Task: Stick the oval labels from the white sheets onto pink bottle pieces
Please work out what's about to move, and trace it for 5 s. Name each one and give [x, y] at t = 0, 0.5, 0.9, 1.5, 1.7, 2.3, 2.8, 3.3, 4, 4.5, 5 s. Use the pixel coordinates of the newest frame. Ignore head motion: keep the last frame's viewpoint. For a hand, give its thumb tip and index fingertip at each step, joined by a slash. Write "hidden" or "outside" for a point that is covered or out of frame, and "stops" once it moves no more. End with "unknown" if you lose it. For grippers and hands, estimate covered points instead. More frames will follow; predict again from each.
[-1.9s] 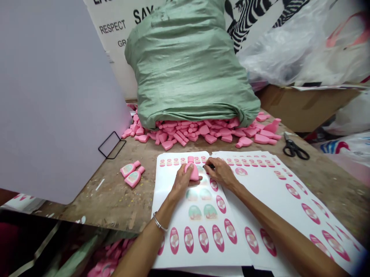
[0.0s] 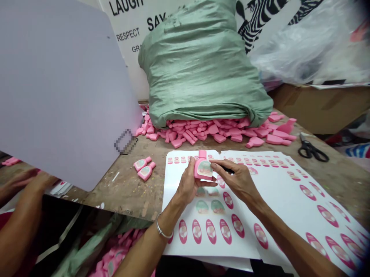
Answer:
black tweezers: [224, 168] [219, 165] [213, 153] [181, 145] [190, 164] [202, 164] [204, 164] [206, 164] [204, 164] [207, 156] [225, 137]
pink bottle piece: [203, 167] [201, 167] [182, 178] [148, 166] [159, 171] stops
pink bottle piece: hidden hidden hidden [175, 149] [182, 175] [186, 169] [187, 169] [190, 167] [189, 166] [188, 178] [142, 175]
green oval label: [205, 168] [201, 166] [179, 173] hidden hidden hidden hidden hidden hidden hidden hidden
green oval label: hidden hidden [195, 167] [195, 167] [195, 167] [195, 167] [195, 168] [191, 167] [190, 168] [188, 178] hidden
left hand: [193, 157]/[211, 163] [209, 167]/[207, 161] [186, 176]/[187, 172] [154, 160]/[153, 155] [184, 170]/[188, 166] [192, 164]/[189, 163] [191, 163]/[188, 163] [180, 158]/[193, 161] [187, 160]/[192, 159] [190, 173]/[193, 169] unknown
right hand: [212, 166]/[209, 163] [210, 164]/[211, 159] [201, 156]/[203, 152] [183, 147]/[180, 146] [192, 166]/[186, 163] [202, 162]/[202, 165] [198, 165]/[203, 165] [195, 163]/[193, 162] [195, 163]/[194, 159] [199, 156]/[201, 150] [217, 139]/[223, 138]

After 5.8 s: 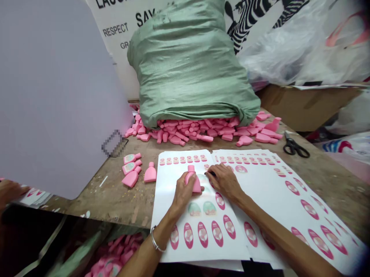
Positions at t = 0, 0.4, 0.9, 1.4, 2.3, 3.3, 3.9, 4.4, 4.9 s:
black tweezers: [211, 173] [211, 174] [210, 174] [224, 167] [210, 178] [209, 136] [198, 175] stops
pink bottle piece: [193, 181] [192, 180] [193, 180] [191, 179] [190, 179] [134, 175] [135, 185] stops
pink bottle piece: [205, 138] [205, 138] [205, 138] [205, 138] [205, 138] [200, 142] [179, 176] [179, 182] [180, 183]
green oval label: [203, 179] [203, 179] [202, 178] [208, 169] [192, 180] hidden [134, 184] stops
left hand: [197, 173]/[197, 174] [196, 172]/[197, 174] [195, 172]/[197, 174] [190, 169]/[194, 172] [180, 166]/[196, 173] [138, 176]/[132, 165] [180, 168]/[182, 169] [182, 175]/[185, 177] [182, 174]/[184, 176]
right hand: [208, 173]/[208, 174] [207, 173]/[208, 175] [204, 174]/[208, 175] [213, 167]/[216, 171] [197, 176]/[195, 175] [203, 143]/[206, 138] [191, 176]/[189, 176] [196, 175]/[198, 177] [195, 175]/[196, 177]

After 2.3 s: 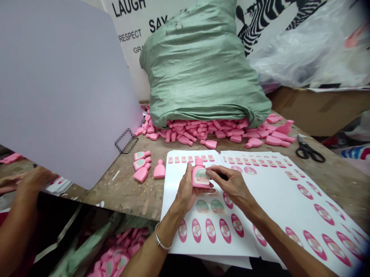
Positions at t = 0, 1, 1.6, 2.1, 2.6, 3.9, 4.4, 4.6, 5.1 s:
black tweezers: [220, 175] [218, 136] [208, 173] [208, 174] [207, 173] [209, 175] [206, 172] [203, 168] [218, 174]
pink bottle piece: [201, 175] [147, 168] [147, 177] stops
pink bottle piece: [210, 144] [209, 142] [190, 171] [190, 178] [191, 179] [191, 177] [188, 176] [195, 181] [152, 162]
green oval label: [202, 176] hidden [146, 178] stops
green oval label: [199, 177] [199, 177] [199, 177] [199, 177] [199, 177] [191, 178] [189, 177] [195, 180] hidden
left hand: [191, 162]/[206, 169] [150, 170]/[144, 160] [191, 164]/[192, 166] [192, 171]/[194, 174] [192, 171]/[194, 173] [179, 166]/[193, 166] [196, 177]/[193, 168] [204, 184]/[202, 172] [162, 171]/[157, 159]
right hand: [207, 171]/[205, 172] [212, 143]/[215, 138] [201, 172]/[198, 173] [205, 173]/[206, 175] [204, 173]/[205, 175] [197, 173]/[195, 174] [197, 173]/[198, 168] [192, 176]/[193, 162] [244, 138]/[251, 142]

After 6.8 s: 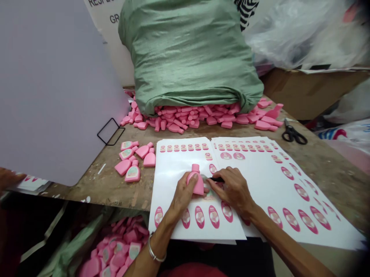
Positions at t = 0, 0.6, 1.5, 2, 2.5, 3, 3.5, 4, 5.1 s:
black tweezers: [216, 179] [217, 182] [216, 170] [215, 161] [213, 153] [206, 175] [204, 177] [204, 178] [203, 181]
pink bottle piece: [195, 182] [196, 179] [196, 182] [138, 160] [136, 154] stops
pink bottle piece: hidden hidden hidden [226, 122] [197, 149] [182, 185] [183, 186] [183, 185] [180, 184]
green oval label: [205, 182] [197, 181] [196, 183] hidden hidden hidden hidden hidden hidden
green oval label: [192, 179] [192, 179] [192, 179] [192, 179] [192, 179] [192, 179] [192, 179] [191, 179] [180, 186]
left hand: [197, 174]/[200, 175] [183, 168]/[202, 172] [206, 189]/[204, 177] [151, 164]/[141, 151] [197, 153]/[196, 151] [182, 180]/[186, 180] [184, 180]/[186, 181] [182, 180]/[186, 179] [186, 189]/[185, 178]
right hand: [210, 179]/[214, 180] [203, 180]/[201, 177] [199, 181]/[204, 160] [222, 121]/[234, 122] [201, 157]/[204, 150] [204, 175]/[203, 176] [200, 175]/[201, 178] [197, 178]/[202, 179] [189, 184]/[194, 173]

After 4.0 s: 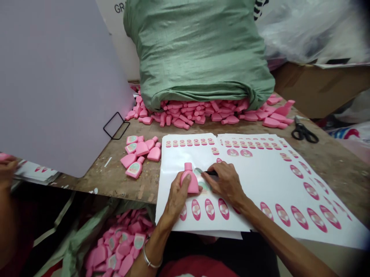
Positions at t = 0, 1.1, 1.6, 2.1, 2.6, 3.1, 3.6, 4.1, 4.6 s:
black tweezers: [211, 173] [212, 176] [208, 125] [208, 129] [224, 176] [230, 183] [235, 186] [237, 190] [232, 190]
pink bottle piece: [190, 180] [188, 179] [152, 162] [147, 163] [151, 166] stops
pink bottle piece: hidden hidden hidden [196, 130] [193, 182] [209, 190] [209, 191] stops
green oval label: [198, 174] [189, 181] [173, 174] [160, 170] [150, 166] stops
green oval label: [217, 187] [217, 187] [217, 187] [217, 187] [217, 187] [217, 187] [222, 189] [213, 191] [208, 193]
left hand: [190, 174]/[193, 174] [196, 183]/[194, 172] [156, 168]/[149, 158] [166, 158]/[166, 150] [196, 175]/[200, 177] [215, 187]/[214, 187] [215, 185]/[214, 184] unknown
right hand: [204, 174]/[209, 175] [198, 178]/[202, 168] [200, 127]/[206, 123] [205, 133]/[205, 133] [223, 172]/[220, 173] [227, 183]/[228, 184] [227, 185]/[232, 186] [220, 186]/[216, 183] [215, 186]/[212, 184]

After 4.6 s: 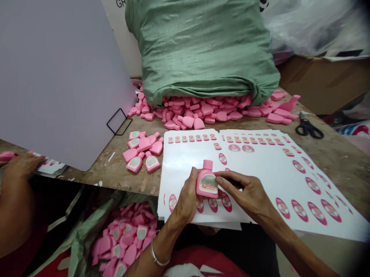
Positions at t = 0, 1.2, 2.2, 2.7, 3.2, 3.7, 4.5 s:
black tweezers: [232, 182] [190, 117] [218, 178] stops
pink bottle piece: [207, 182] [145, 159] [144, 163] stops
pink bottle piece: hidden [186, 120] [195, 187] stops
left hand: [195, 167]/[213, 175] [146, 165]/[141, 152] [196, 178]/[200, 181] stops
right hand: [215, 178]/[213, 176] [186, 123]/[192, 117] [215, 177]/[215, 180] [211, 180]/[215, 179] [213, 176]/[214, 179] stops

